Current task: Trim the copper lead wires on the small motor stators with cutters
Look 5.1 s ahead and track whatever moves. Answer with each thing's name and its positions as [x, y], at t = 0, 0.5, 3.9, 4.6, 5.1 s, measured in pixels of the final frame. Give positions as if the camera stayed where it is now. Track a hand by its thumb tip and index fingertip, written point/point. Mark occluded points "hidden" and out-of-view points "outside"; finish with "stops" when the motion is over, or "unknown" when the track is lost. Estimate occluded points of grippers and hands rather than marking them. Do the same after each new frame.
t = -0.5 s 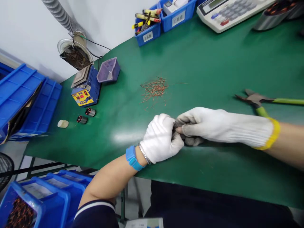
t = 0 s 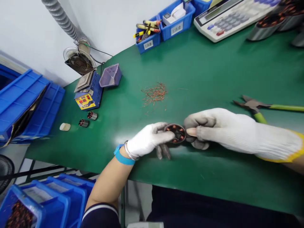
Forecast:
small motor stator with copper windings: [175, 134] [178, 138] [162, 127] [166, 132] [170, 134]
green-handled cutters: [259, 107] [259, 107] hidden hidden [239, 118]
left hand: [180, 136]/[178, 132] [164, 130]/[160, 134] [168, 125]/[168, 130] [165, 135]/[157, 109] [175, 139]/[170, 127]
right hand: [182, 137]/[192, 137] [187, 133]/[199, 136] unknown

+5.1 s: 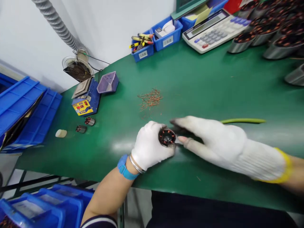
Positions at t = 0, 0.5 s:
left hand: [172, 143]/[166, 130] [181, 153]/[167, 138]

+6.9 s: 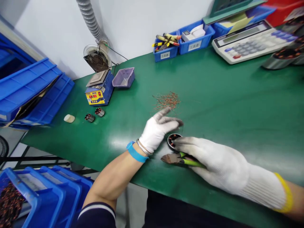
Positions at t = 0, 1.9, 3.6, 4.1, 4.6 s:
green-handled cutters: hidden [203, 128] [193, 121] [188, 125] hidden
left hand: [177, 122]/[169, 109] [179, 134]/[173, 115] [180, 138]/[172, 112] [174, 138]/[170, 111] [146, 111]/[137, 100]

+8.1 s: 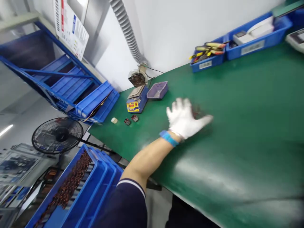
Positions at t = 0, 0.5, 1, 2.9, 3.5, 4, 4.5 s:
small motor stator with copper windings: [135, 118] [136, 119] [232, 166] [233, 162] [233, 163] [233, 161] [233, 160]
left hand: [209, 117]/[183, 101] [141, 118]/[137, 116] [254, 186]/[227, 157] [251, 177]/[236, 132] [253, 181]/[243, 137] [248, 176]/[246, 137] [247, 175]/[248, 140]

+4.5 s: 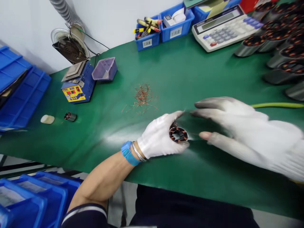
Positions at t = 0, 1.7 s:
left hand: [187, 143]/[183, 113] [185, 141]/[185, 135]

